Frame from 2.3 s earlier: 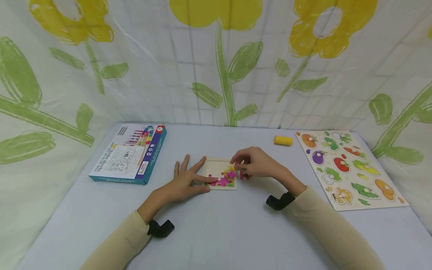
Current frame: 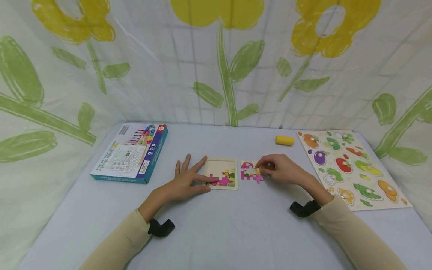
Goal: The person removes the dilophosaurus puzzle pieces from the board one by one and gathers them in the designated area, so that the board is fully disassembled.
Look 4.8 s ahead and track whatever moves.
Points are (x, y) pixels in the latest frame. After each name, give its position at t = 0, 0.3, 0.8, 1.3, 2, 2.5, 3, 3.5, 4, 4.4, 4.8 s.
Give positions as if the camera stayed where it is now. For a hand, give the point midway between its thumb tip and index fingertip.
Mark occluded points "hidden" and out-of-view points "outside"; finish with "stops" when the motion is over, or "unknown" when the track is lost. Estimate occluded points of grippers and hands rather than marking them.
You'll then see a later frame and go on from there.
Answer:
yellow and green jigsaw edge piece: (231, 175) (231, 175) (231, 175) (231, 175) (230, 175) (230, 175) (230, 173) (230, 174) (239, 172) (259, 171) (270, 176)
right hand: (256, 171) (255, 171) (255, 172) (249, 171) (229, 175) (229, 175) (230, 172) (230, 172) (240, 170) (261, 171) (272, 175)

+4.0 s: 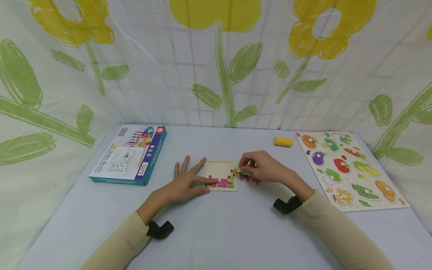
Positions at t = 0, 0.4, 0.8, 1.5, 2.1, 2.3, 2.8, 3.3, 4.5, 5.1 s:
yellow and green jigsaw edge piece: (238, 173) (258, 172) (269, 177) stops
right hand: (239, 171) (260, 172) (271, 176) (269, 176) (269, 175) (269, 175) (268, 175) (264, 173) (209, 180) (209, 179)

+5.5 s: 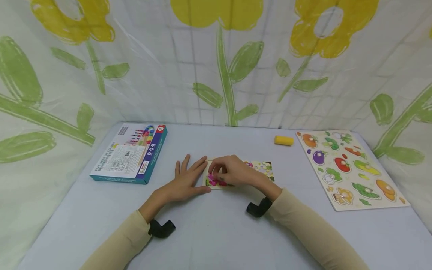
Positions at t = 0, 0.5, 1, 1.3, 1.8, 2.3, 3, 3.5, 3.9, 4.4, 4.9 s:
pink jigsaw corner piece with green edge: (213, 179) (230, 178) (247, 181) (247, 186) stops
right hand: (210, 176) (229, 174) (245, 178) (245, 182) (244, 181) (244, 182) (247, 187) (245, 185) (228, 181) (222, 183) (222, 182)

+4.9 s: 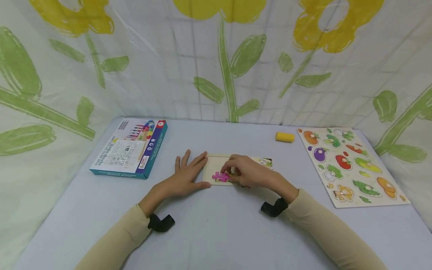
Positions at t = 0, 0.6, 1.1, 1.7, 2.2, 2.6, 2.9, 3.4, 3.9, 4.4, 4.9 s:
magenta jigsaw edge piece: (221, 177) (221, 176) (222, 177) (222, 176) (239, 172) (253, 175) (259, 180) (256, 182) stops
right hand: (222, 178) (221, 175) (223, 176) (224, 176) (239, 171) (256, 175) (261, 179) (258, 181) stops

